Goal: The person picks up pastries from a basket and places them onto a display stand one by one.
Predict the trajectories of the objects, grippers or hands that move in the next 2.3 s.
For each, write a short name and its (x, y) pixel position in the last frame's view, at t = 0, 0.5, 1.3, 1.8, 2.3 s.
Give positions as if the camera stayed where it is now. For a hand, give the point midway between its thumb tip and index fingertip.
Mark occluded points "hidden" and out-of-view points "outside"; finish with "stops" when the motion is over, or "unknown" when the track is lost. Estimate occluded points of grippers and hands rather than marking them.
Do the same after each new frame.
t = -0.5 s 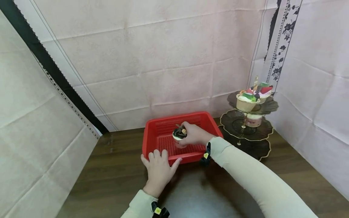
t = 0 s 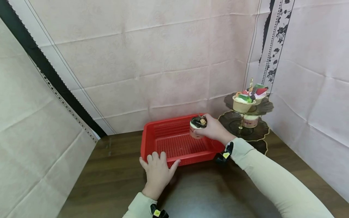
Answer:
chocolate-topped cupcake: (198, 127) (218, 122) (233, 124) (237, 123) (236, 123)
right hand: (196, 125) (217, 118) (233, 119) (236, 118) (236, 118)

